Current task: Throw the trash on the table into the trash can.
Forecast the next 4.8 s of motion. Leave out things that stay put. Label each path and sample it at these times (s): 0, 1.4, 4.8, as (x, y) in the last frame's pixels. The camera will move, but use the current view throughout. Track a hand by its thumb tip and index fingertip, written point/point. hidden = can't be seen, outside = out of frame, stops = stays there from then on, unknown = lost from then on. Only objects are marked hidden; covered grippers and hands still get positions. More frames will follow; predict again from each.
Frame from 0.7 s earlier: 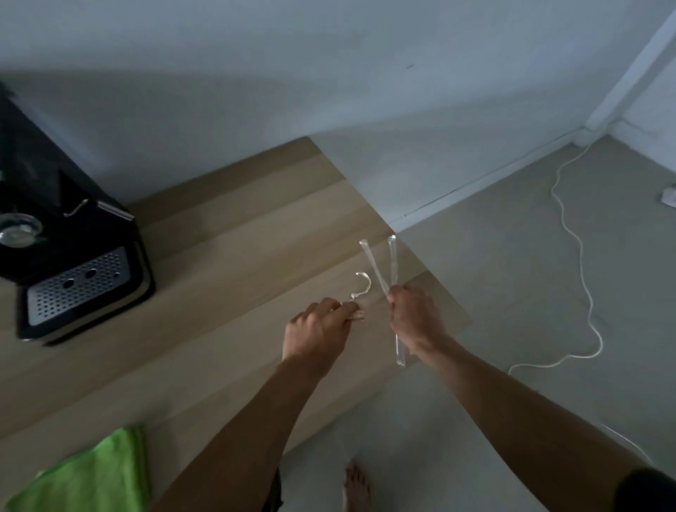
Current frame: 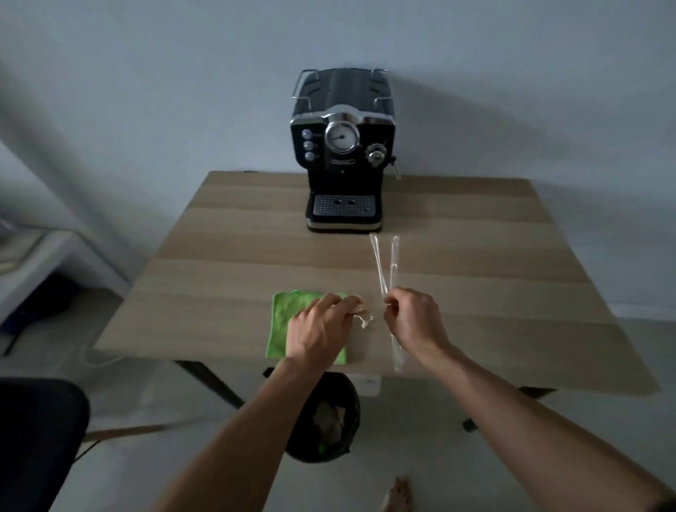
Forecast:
crumpled paper tissue: (360, 314) (307, 425) (332, 422)
clear plastic straw wrapper: (395, 301) (327, 404) (332, 390)
clear plastic straw wrapper: (379, 270) (384, 380) (384, 380)
left hand: (355, 315)/(361, 300) (289, 429)/(293, 418) unknown
right hand: (390, 305)/(385, 300) (317, 414)/(314, 413) unknown

